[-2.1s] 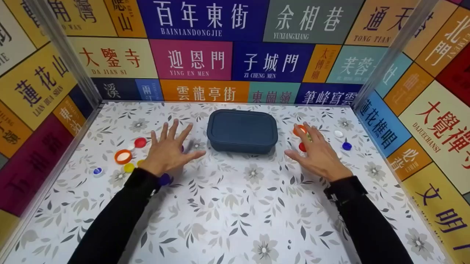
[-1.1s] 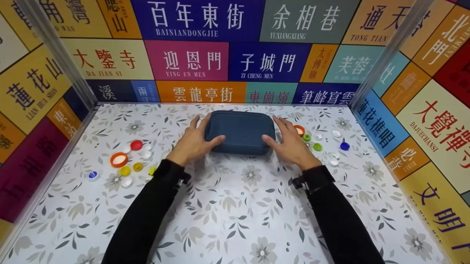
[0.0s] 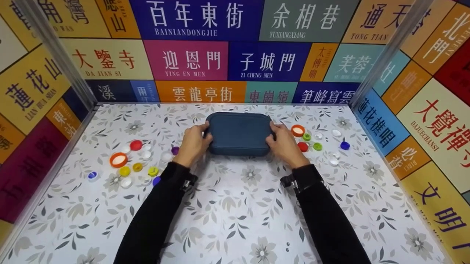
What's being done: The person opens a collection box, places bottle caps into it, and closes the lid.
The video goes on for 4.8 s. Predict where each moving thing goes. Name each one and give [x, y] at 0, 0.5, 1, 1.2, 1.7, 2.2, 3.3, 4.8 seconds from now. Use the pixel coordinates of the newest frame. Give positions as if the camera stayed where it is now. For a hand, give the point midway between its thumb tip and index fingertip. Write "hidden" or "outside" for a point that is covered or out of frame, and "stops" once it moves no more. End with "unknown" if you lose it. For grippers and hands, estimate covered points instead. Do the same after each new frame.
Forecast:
dark blue box: [239, 147] [239, 153] [240, 158] [241, 161] [242, 168] [244, 177] [243, 181] [242, 182]
dark blue lid: [239, 131] [238, 135] [240, 140] [241, 143] [242, 151] [243, 157] [243, 161] [244, 162]
left hand: [214, 124] [214, 130] [215, 135] [215, 139] [215, 147] [215, 156] [215, 156] [221, 160]
right hand: [275, 124] [277, 129] [278, 134] [279, 136] [281, 145] [283, 153] [284, 156] [241, 180]

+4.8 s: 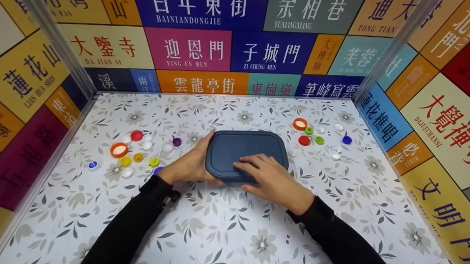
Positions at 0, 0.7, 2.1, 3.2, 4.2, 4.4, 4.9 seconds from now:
dark blue box: [244, 175] [245, 174] [245, 173] [245, 170] [246, 168] [246, 167] [248, 162]
dark blue lid: [246, 154] [247, 155] [248, 154] [249, 149] [252, 146] [253, 145] [255, 140]
right hand: [243, 172] [244, 170] [244, 172] [247, 158] [251, 152] [254, 150] [262, 144]

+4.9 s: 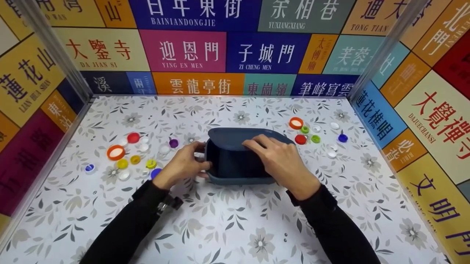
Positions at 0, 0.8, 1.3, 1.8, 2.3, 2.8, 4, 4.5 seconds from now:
dark blue lid: [251, 139] [248, 123] [260, 112] [271, 96] [262, 106] [255, 116] stops
right hand: [258, 143] [275, 128] [285, 116] [290, 99] [282, 103] [273, 116] [281, 116] [294, 111]

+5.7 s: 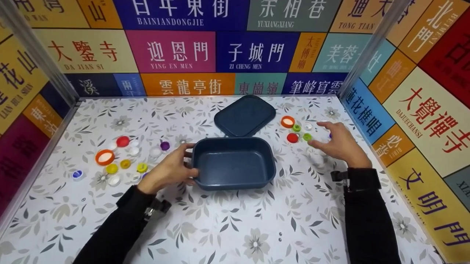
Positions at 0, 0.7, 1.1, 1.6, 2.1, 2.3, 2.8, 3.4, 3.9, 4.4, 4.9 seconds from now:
white bottle cap: hidden hidden [321, 143] [317, 143] [304, 136] [295, 135] [265, 147] [250, 163] stops
right hand: [316, 130] [320, 139] [319, 140] [318, 140] [305, 132] [296, 133] [267, 143] [252, 161] [249, 159] [249, 139] [274, 121]

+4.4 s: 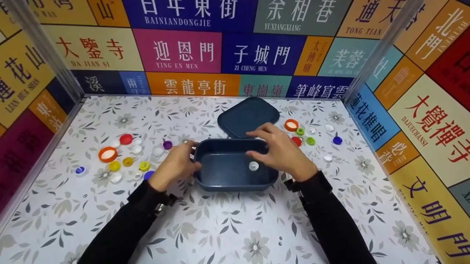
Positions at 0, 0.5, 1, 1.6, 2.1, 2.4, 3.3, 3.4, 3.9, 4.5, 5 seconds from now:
red bottle cap: [297, 141] [297, 141] [297, 141] [297, 141] [292, 144] [292, 146] [289, 137] [287, 136] [278, 133] [252, 164] [247, 176]
right hand: [252, 141] [277, 124] [288, 131] [286, 140] [290, 144] [292, 145] [289, 135] [288, 134] [278, 132] [251, 163] [247, 176]

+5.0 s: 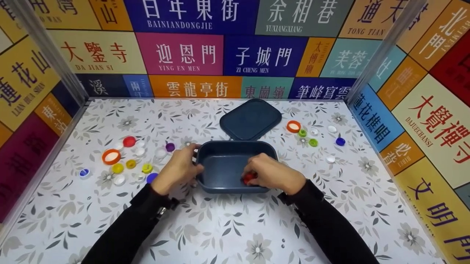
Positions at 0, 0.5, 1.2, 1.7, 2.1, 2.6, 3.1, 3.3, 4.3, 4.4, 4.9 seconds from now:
green bottle cap: [313, 142] [313, 142] [313, 142] [313, 142] [313, 142] [313, 142] [312, 144] [311, 144] [297, 137] [293, 137] [272, 147]
right hand: [249, 178] [249, 173] [272, 135] [303, 128] [310, 137] [308, 138] [309, 142] [310, 144] [297, 135] [292, 135] [271, 146]

